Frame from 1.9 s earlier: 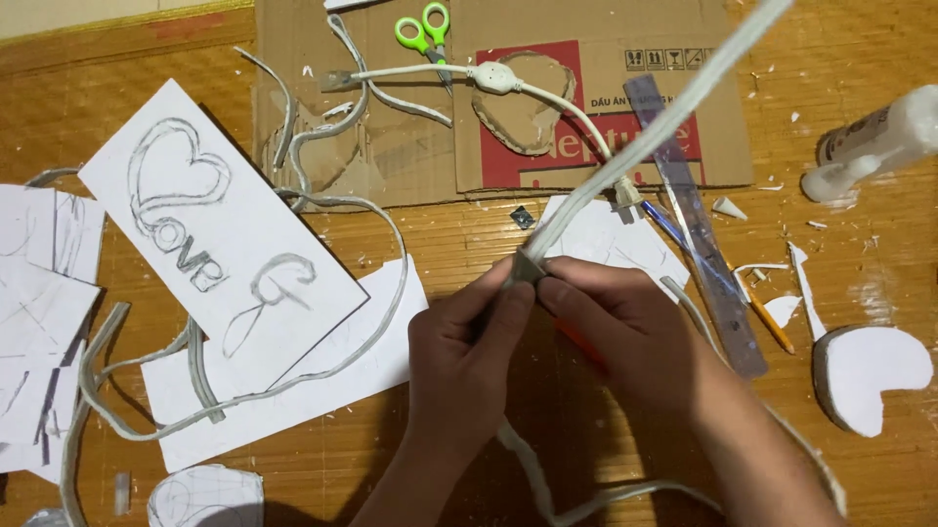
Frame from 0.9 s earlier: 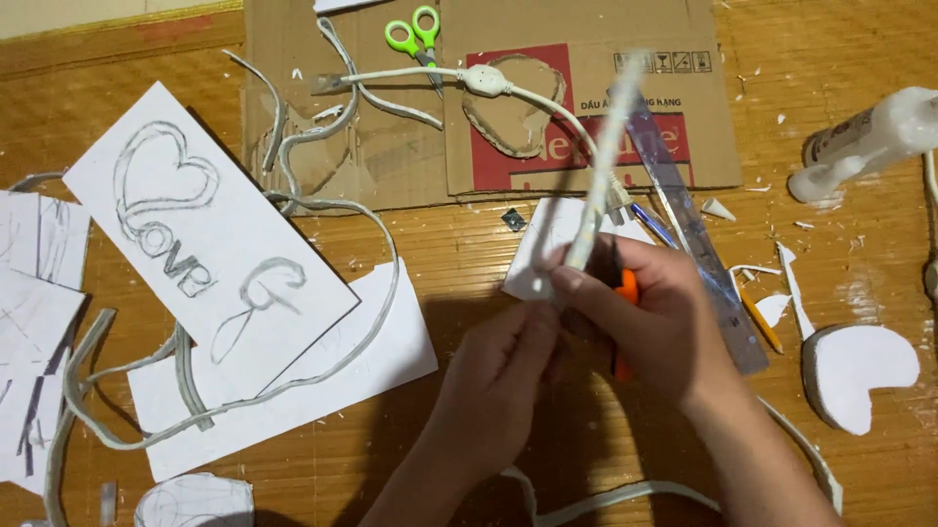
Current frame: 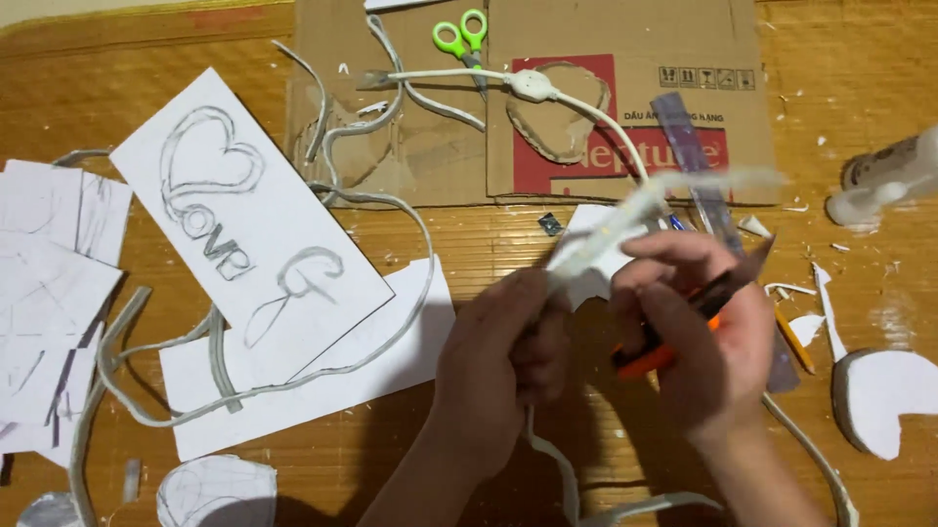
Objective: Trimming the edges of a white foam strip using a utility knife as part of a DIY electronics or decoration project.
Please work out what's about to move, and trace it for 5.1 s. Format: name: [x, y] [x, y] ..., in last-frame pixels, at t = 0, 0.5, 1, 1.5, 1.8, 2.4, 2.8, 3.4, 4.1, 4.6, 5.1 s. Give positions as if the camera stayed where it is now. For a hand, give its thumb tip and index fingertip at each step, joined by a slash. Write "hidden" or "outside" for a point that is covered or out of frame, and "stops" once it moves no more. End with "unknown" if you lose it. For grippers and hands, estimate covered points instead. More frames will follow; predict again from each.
long white flexible strip: [560, 275] [555, 264] [523, 262] [561, 263] [567, 258] [561, 258] [565, 263] [565, 262] [564, 259] [561, 258] [557, 253]
orange and black utility knife: [701, 310] [605, 302] [575, 301] [603, 302] [589, 296] [567, 283] [572, 299] [569, 297] [568, 294] stops
left hand: [528, 281]/[557, 307] [528, 277]/[544, 290] [512, 276]/[524, 274] [529, 288]/[566, 253] [543, 287]/[570, 254] [549, 294]/[565, 255] [551, 294]/[579, 270] [541, 293]/[557, 251] [540, 290]/[563, 248] [539, 285]/[561, 246] [533, 280]/[549, 253]
right hand: [656, 304]/[633, 249] [595, 313]/[566, 291] [587, 298]/[577, 323] [573, 299]/[548, 291] [576, 291]/[554, 291] [574, 299]/[542, 296] [582, 310]/[545, 299] [575, 305]/[539, 299] [577, 306]/[545, 299] [575, 303]/[544, 302] [570, 297]/[541, 294]

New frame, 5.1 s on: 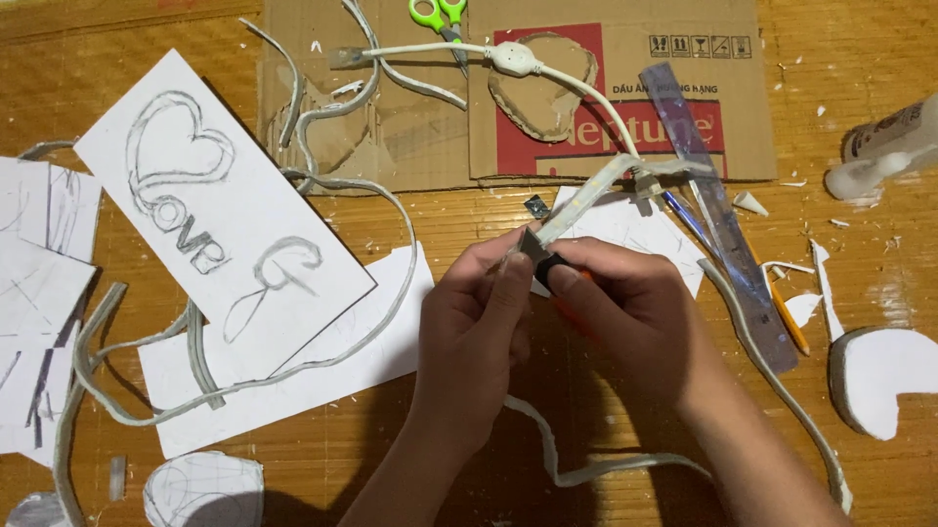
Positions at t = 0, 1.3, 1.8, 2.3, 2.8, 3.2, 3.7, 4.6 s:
orange and black utility knife: [554, 272] [572, 322] [590, 332] [550, 280] stops
left hand: [520, 264]/[538, 234] [514, 261]/[533, 233] [519, 261]/[540, 233] [500, 263]/[535, 244] [503, 265]/[541, 236] [503, 266]/[537, 229] [525, 272]/[543, 229] [520, 267]/[545, 226]
right hand: [560, 281]/[530, 278] [552, 280]/[513, 266] [576, 275]/[516, 281] [559, 290]/[526, 278] [554, 287]/[520, 276] [560, 286]/[523, 274] [562, 284]/[528, 288] [553, 285]/[515, 286]

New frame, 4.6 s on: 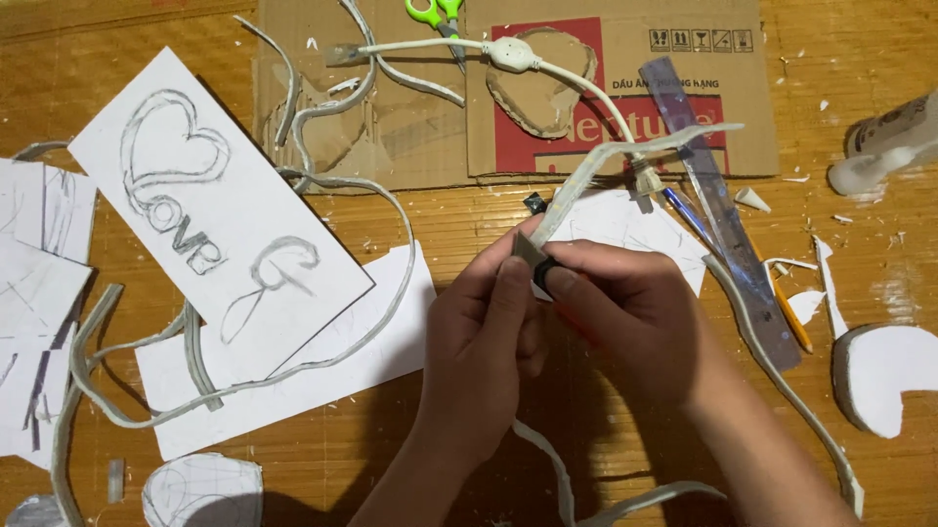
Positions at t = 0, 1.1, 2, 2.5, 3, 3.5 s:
left hand: [516, 266]/[542, 224] [509, 256]/[541, 237] [507, 257]/[542, 245] [503, 255]/[539, 252] [506, 257]/[532, 233] [507, 261]/[534, 276]
right hand: [550, 284]/[512, 285] [549, 279]/[513, 268] [542, 280]/[502, 273] [543, 283]/[506, 277] [546, 278]/[511, 277] [553, 280]/[531, 278]

